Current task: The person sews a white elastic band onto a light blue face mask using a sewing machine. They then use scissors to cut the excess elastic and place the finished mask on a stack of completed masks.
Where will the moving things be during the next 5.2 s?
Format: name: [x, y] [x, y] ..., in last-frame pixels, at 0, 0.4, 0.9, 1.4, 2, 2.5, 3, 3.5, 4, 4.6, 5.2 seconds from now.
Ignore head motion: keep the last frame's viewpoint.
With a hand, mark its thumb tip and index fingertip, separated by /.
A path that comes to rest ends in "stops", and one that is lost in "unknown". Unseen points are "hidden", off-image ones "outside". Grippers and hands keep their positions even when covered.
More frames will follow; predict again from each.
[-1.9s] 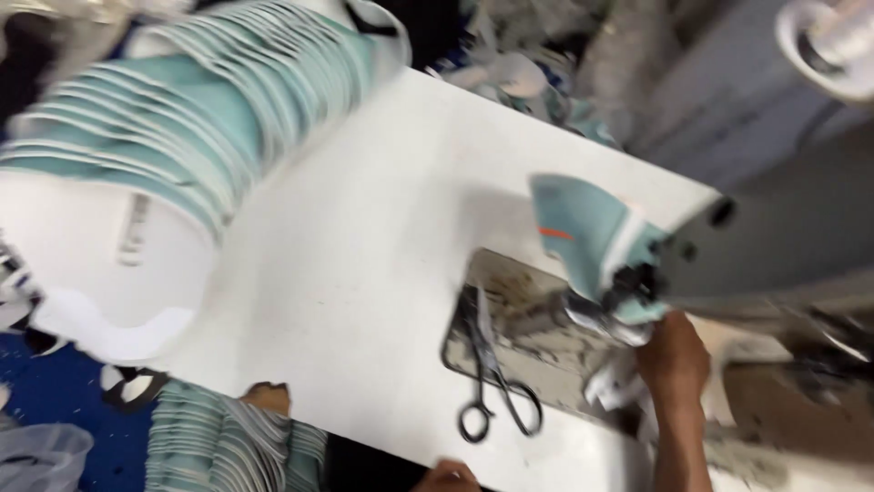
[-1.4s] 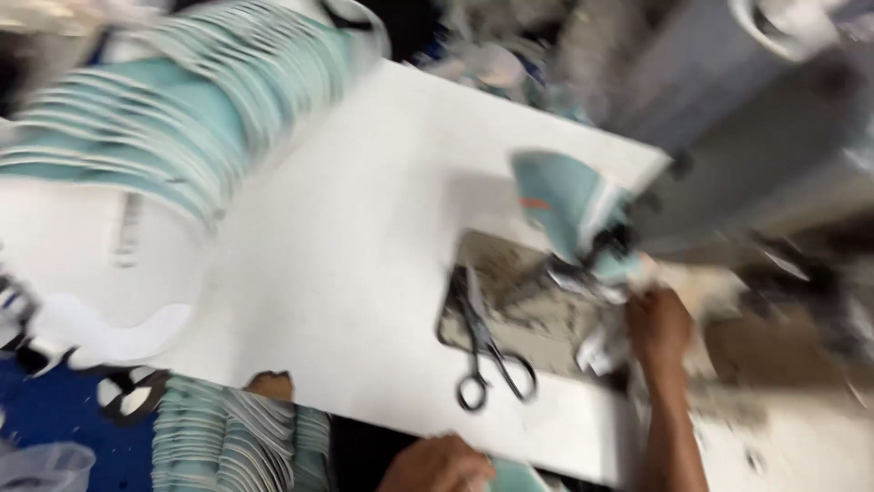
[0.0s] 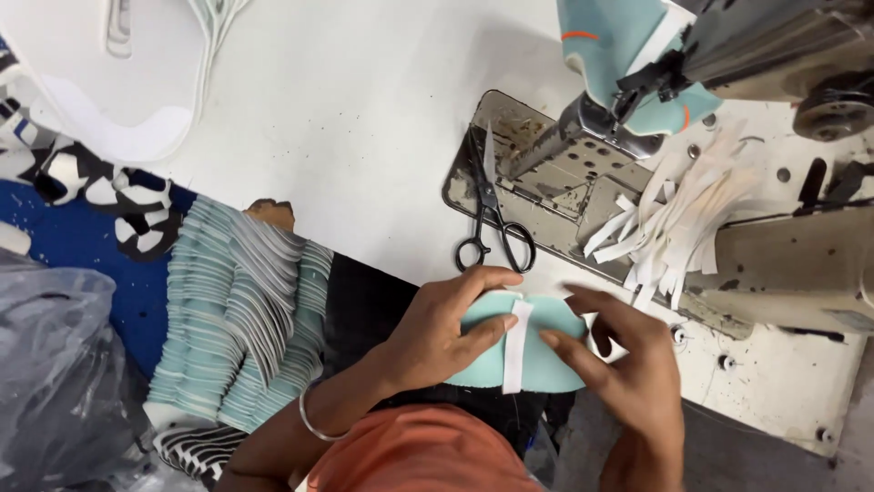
light blue and white fabric piece: [519, 344] [530, 344] [527, 346] [557, 298] [595, 209] [588, 210] [616, 205] [576, 188] [594, 169] [581, 163] [573, 166]
white elastic strip: [516, 347] [531, 337] [535, 329] [570, 261] [631, 137] [642, 143] [734, 138] [666, 135] [694, 105] [708, 125] [674, 177]
left hand: [513, 321]/[513, 280] [531, 316]/[532, 268] [533, 310]/[531, 278] [565, 238]/[565, 220] [613, 120]/[611, 98] [609, 120]/[598, 92] [638, 186]/[672, 156] [602, 235]/[610, 210] [619, 188]/[628, 169] [630, 179]/[633, 163] [602, 224]/[608, 198]
right hand: [551, 337]/[567, 287] [545, 319]/[548, 311] [545, 307]/[549, 317] [580, 247]/[597, 240] [624, 129]/[643, 126] [640, 161]/[696, 123] [623, 261]/[649, 143] [624, 263]/[654, 143] [638, 214]/[661, 102] [662, 222]/[681, 111] [630, 186]/[684, 138]

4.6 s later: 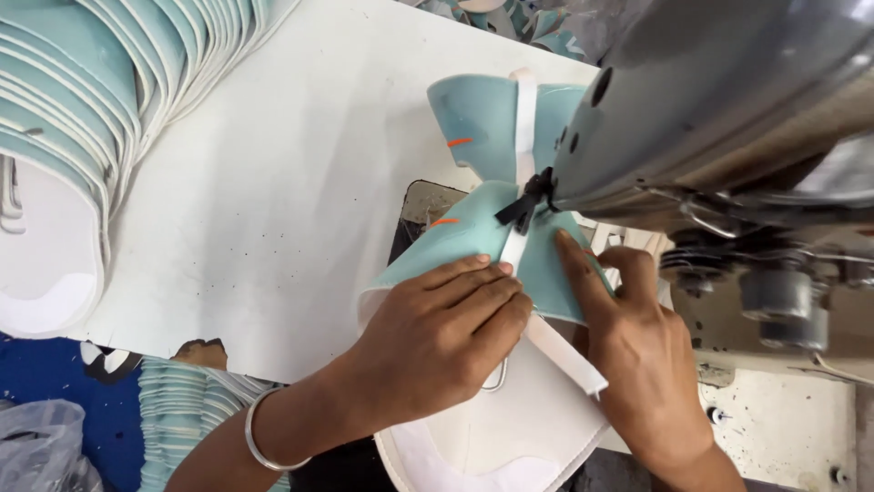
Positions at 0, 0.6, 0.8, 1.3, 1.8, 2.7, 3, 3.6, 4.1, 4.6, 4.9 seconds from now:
black-handled scissors: [428, 231] [428, 231] [428, 231] [428, 231] [428, 231] [428, 231] [412, 314] [480, 375] [458, 328] [465, 340] [465, 340]
light blue and white fabric piece: [498, 127] [498, 127] [498, 127] [498, 127] [498, 127] [498, 127] [480, 145] [394, 166] [405, 83] hidden hidden
light blue and white fabric piece: [492, 280] [479, 290] [479, 293] [493, 301] [569, 314] [601, 305] [618, 299] [618, 299] [618, 299] [564, 255] [520, 196]
white elastic strip: [530, 314] [499, 377] [496, 362] [520, 306] [569, 259] [601, 242] stops
left hand: [514, 320]/[516, 302] [491, 372]/[494, 343] [483, 380]/[484, 347] [504, 219]/[534, 193] [492, 279]/[491, 252] [513, 278]/[514, 242] [437, 164]/[404, 119] [387, 225]/[378, 211] [379, 191]/[363, 154] [511, 261]/[534, 222] [517, 272]/[514, 243]
right hand: [575, 329]/[564, 233] [529, 310]/[572, 257] [510, 311]/[550, 280] [529, 307]/[564, 292] [596, 272]/[606, 242] [471, 376]/[489, 347] [423, 371]/[464, 318] [498, 427]/[477, 364] [447, 375]/[454, 320] [537, 328]/[563, 283] [569, 297]/[561, 256]

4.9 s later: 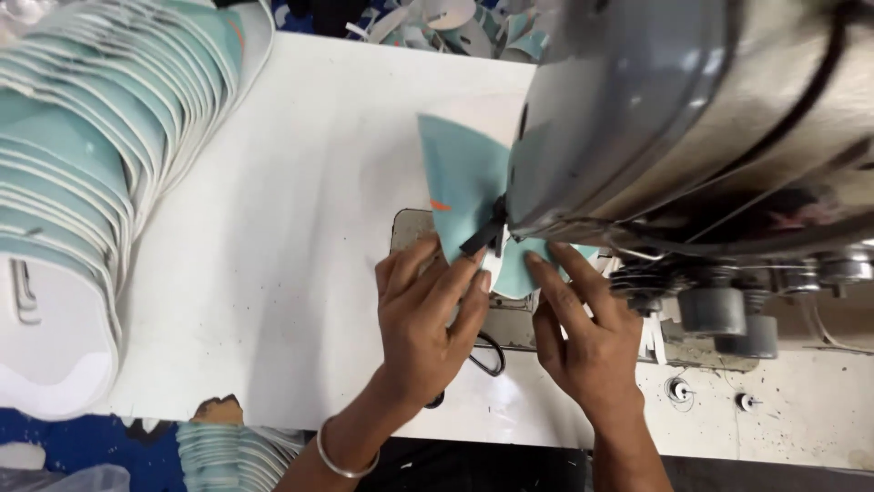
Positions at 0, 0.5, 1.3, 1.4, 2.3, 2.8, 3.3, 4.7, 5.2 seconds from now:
light blue and white fabric piece: [485, 198] [487, 176] [461, 162] stops
light blue and white fabric piece: [52, 328] [52, 328] outside outside [355, 371] [393, 410] [420, 401] [446, 444] [445, 440]
white elastic strip: hidden hidden hidden hidden [618, 341] [613, 311] [444, 442] [442, 449] [439, 447]
left hand: [488, 276]/[482, 247] [498, 264]/[498, 214] [129, 373]/outside [129, 395]/[13, 335] [306, 347]/[263, 297] [357, 403]/[346, 380] [405, 388]/[415, 365] [429, 423]/[426, 387] [434, 412]/[427, 372]
right hand: [548, 296]/[533, 255] [561, 284]/[544, 231] [613, 291]/[623, 282] [633, 280]/[641, 278] [616, 348]/[614, 346] [629, 253]/[633, 248] [456, 428]/[452, 422] [459, 404]/[462, 400] [456, 391]/[458, 395]

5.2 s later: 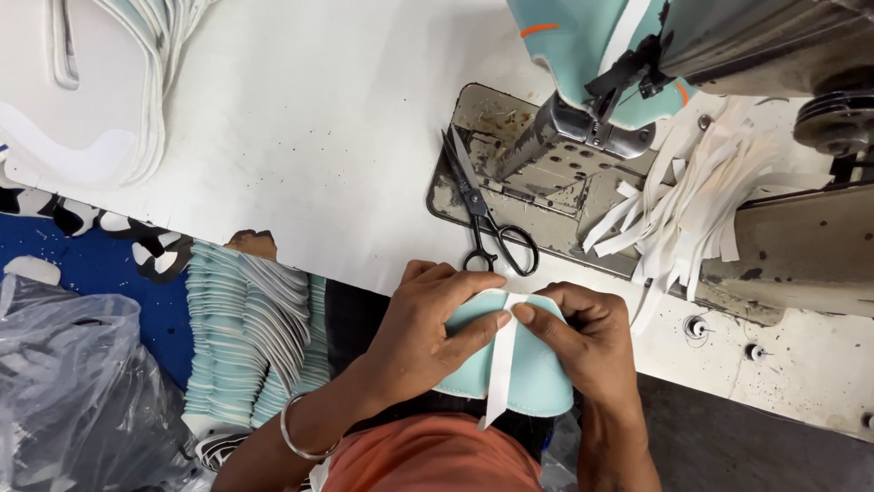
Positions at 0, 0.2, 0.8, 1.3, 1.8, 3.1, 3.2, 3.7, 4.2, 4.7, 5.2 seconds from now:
light blue and white fabric piece: [508, 355] [509, 354] [580, 282] [584, 235] [576, 247] [578, 216] [578, 213] [572, 203] [604, 261] [632, 252] [684, 221]
white elastic strip: [501, 361] [501, 358] [572, 267] [583, 227] [582, 232] [626, 260] [631, 258] [600, 217] [677, 230] [711, 215] [732, 145]
left hand: [507, 325]/[502, 284] [509, 319]/[508, 285] [576, 222]/[583, 195] [588, 159]/[576, 138] [586, 166]/[573, 140] [602, 246]/[609, 221] [599, 243]/[610, 214] [574, 270]/[591, 242] [596, 160]/[615, 127] [618, 158]/[624, 116] [620, 171]/[620, 122]
right hand: [523, 310]/[523, 315] [524, 304]/[521, 312] [606, 210]/[656, 192] [606, 160]/[633, 155] [635, 211]/[680, 170] [630, 270]/[649, 152] [623, 263]/[656, 148] [603, 242]/[658, 187] [658, 223]/[690, 204] [676, 395]/[688, 380] [577, 409]/[591, 395]

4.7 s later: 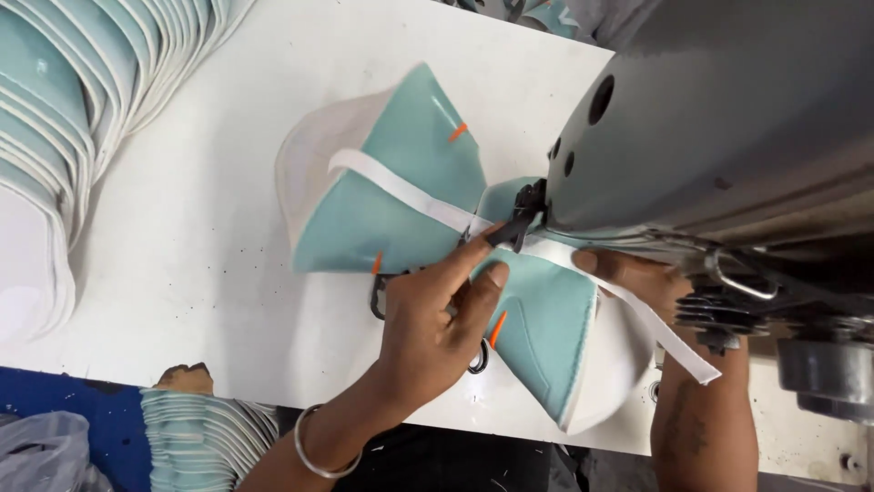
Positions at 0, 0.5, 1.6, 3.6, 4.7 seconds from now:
black-handled scissors: [475, 355] hidden [478, 351] [416, 310] [416, 310]
light blue and white fabric piece: [382, 184] [382, 184] [302, 145] hidden hidden
light blue and white fabric piece: [560, 321] [573, 319] [471, 169] stops
light blue and white fabric piece: [27, 260] [27, 260] [27, 260] outside [404, 430]
white elastic strip: [403, 189] [403, 189] [403, 247] hidden hidden
white elastic strip: [615, 287] [510, 158] stops
left hand: [503, 270]/[503, 227] [503, 286]/[496, 240] [335, 320]/[293, 297] [107, 333]/outside [380, 393]/[355, 347]
right hand: [632, 453]/[641, 434] [544, 480]/[554, 465] [472, 421]/[455, 344] unknown

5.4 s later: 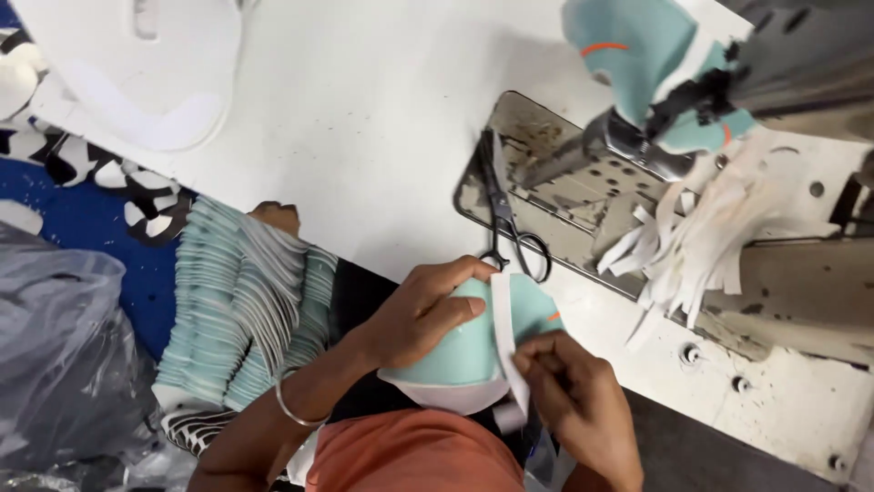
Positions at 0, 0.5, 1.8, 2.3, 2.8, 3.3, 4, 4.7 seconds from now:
light blue and white fabric piece: [471, 342] [482, 349] [539, 327] [682, 180] [676, 154] [690, 175] [638, 164] [660, 160]
white elastic strip: [508, 344] [499, 355] [520, 338] [619, 228] [619, 211] [663, 208] [632, 224] [648, 217]
left hand: [480, 307]/[498, 286] [498, 329]/[504, 275] [532, 300]/[530, 286] [639, 159]/[638, 137] [640, 136]/[620, 118] [606, 255]/[691, 192] [619, 255]/[626, 233] [623, 235]/[638, 213]
right hand: [537, 375]/[537, 369] [544, 341]/[554, 310] [543, 299]/[542, 302] [641, 171]/[678, 158] [643, 150]/[671, 151] [641, 282]/[684, 180] [664, 282]/[664, 175] [680, 252]/[705, 163]

